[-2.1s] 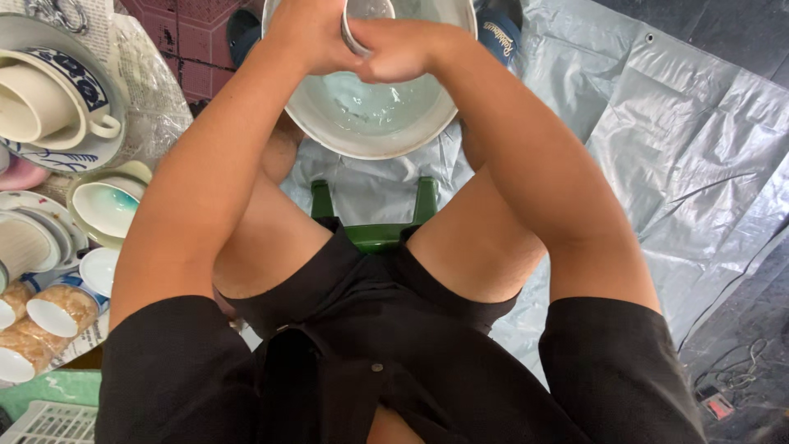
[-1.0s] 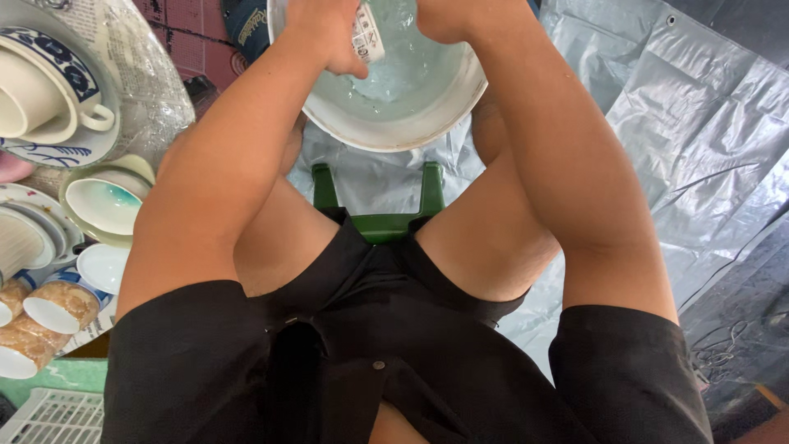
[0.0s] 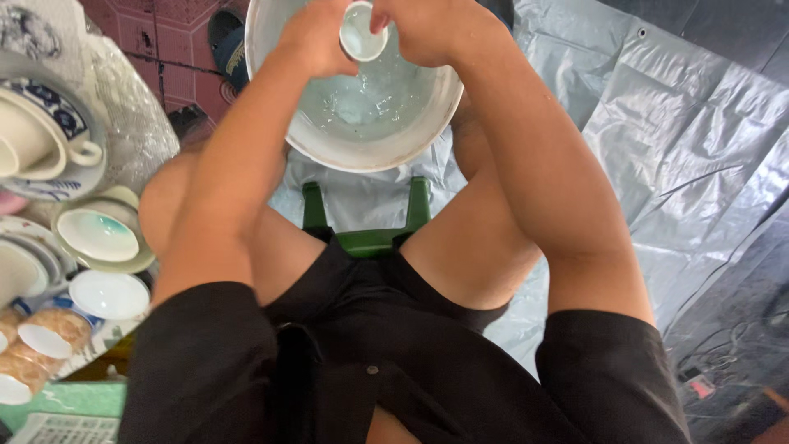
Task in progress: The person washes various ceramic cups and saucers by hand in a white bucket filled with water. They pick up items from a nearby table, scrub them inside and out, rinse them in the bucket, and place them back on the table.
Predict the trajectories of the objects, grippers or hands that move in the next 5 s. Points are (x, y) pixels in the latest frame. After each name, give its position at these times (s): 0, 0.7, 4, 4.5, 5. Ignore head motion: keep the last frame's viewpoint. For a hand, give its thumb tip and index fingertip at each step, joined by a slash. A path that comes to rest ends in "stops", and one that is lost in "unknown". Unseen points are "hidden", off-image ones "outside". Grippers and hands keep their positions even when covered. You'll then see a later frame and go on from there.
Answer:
white patterned ceramic cup: (364, 32) (303, 17) (325, 29) (338, 33) (332, 66)
left hand: (350, 71)/(352, 13) (338, 62)/outside (353, 65)/(341, 29) (345, 73)/(329, 31) (338, 101)/(312, 59)
right hand: (412, 34)/(374, 21) (379, 57)/(345, 38) (386, 65)/(356, 44) (425, 23)/(381, 28) unknown

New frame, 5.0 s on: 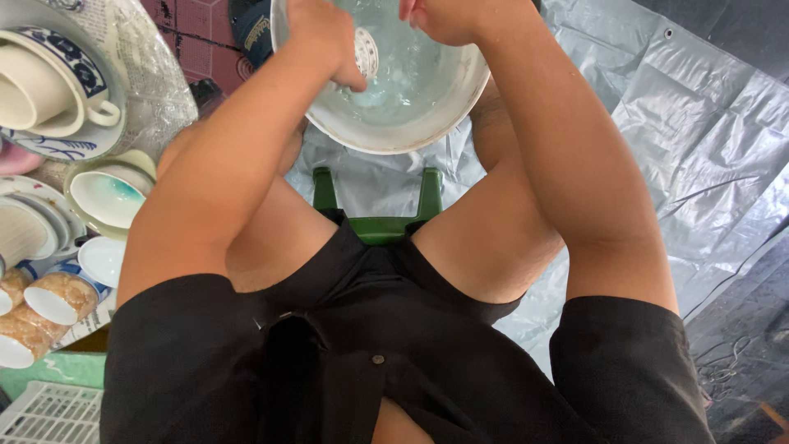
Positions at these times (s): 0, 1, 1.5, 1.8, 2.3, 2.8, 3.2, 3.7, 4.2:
white patterned ceramic cup: (364, 52) (315, 52) (144, 185) (52, 256) outside outside outside stops
left hand: (353, 89)/(330, 44) (358, 72)/outside (101, 108)/(85, 102) unknown

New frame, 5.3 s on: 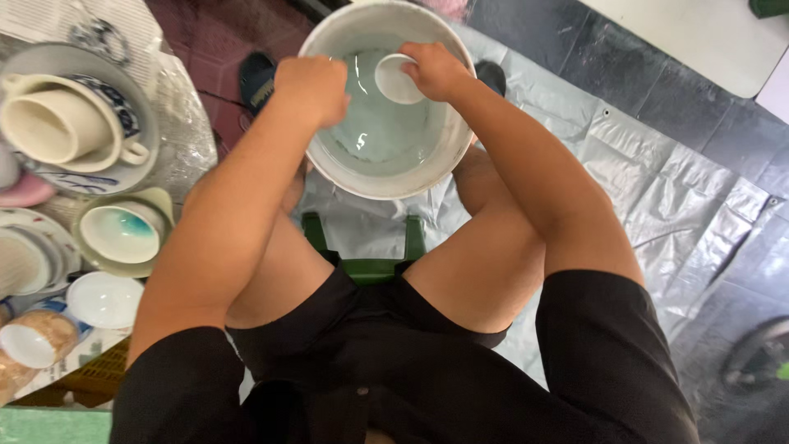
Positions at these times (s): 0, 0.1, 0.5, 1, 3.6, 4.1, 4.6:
small white saucer: (399, 78) (390, 78) (381, 107) (382, 80) (387, 100) (396, 86) (395, 88)
left hand: (342, 101)/(335, 85) (354, 84)/(346, 62) (359, 84)/(352, 71) (377, 71)/(365, 49) (363, 89)/(358, 82) (380, 63)/(382, 82) (388, 74)/(388, 87)
right hand: (404, 68)/(401, 58) (393, 68)/(390, 61) (383, 96)/(382, 87) (387, 73)/(385, 64) (397, 89)/(393, 87) (409, 64)/(400, 69) (412, 71)/(401, 76)

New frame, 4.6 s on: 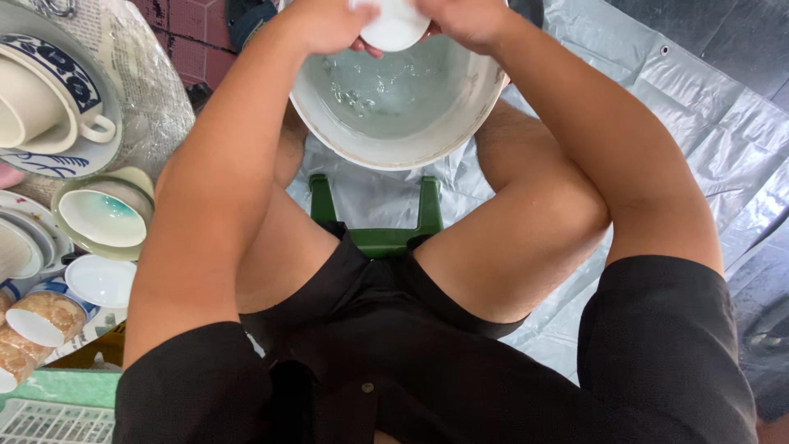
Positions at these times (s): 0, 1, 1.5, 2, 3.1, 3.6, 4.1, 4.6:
small white saucer: (393, 21) (390, 12) (387, 23) (359, 4) outside outside outside outside
left hand: (384, 2)/(384, 19) (356, 50)/(350, 18) (344, 42)/(343, 5) (391, 41)/outside outside (64, 253)/outside (62, 239)/outside unknown

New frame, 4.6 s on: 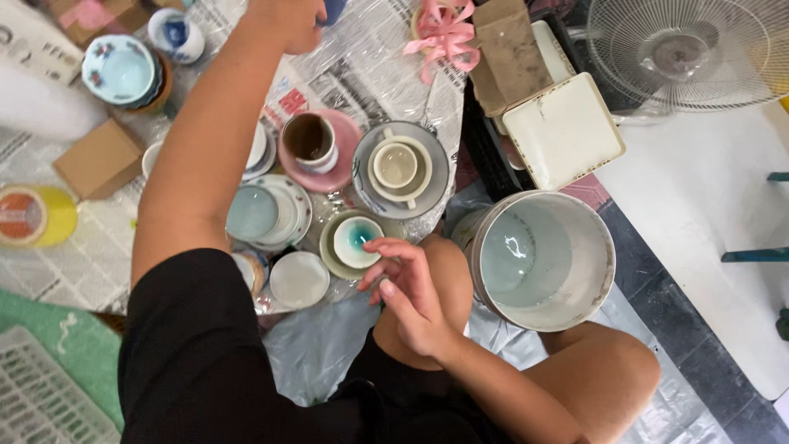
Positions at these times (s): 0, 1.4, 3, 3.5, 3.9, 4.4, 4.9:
blue ceramic cup: (332, 10) (643, 286) (526, 240) (562, 239) (599, 265) (572, 249) (580, 258)
right hand: (383, 286)/(381, 250) (574, 259)/(603, 233) (512, 255)/(515, 225) (530, 255)/(539, 219) (550, 268)/(578, 235) (569, 263)/(577, 250) (548, 277)/(539, 262)

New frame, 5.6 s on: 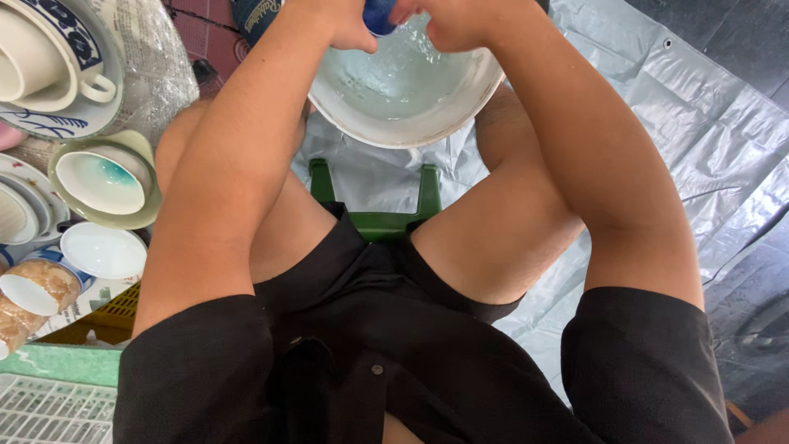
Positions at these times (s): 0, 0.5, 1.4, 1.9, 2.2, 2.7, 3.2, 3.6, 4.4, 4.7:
blue ceramic cup: (381, 15) (372, 21) (372, 60) (388, 4) outside outside (387, 8) (390, 5) (351, 49) (351, 65)
left hand: (370, 51)/(359, 15) (360, 52)/(354, 12) (376, 79)/(353, 47) (384, 46)/outside unknown

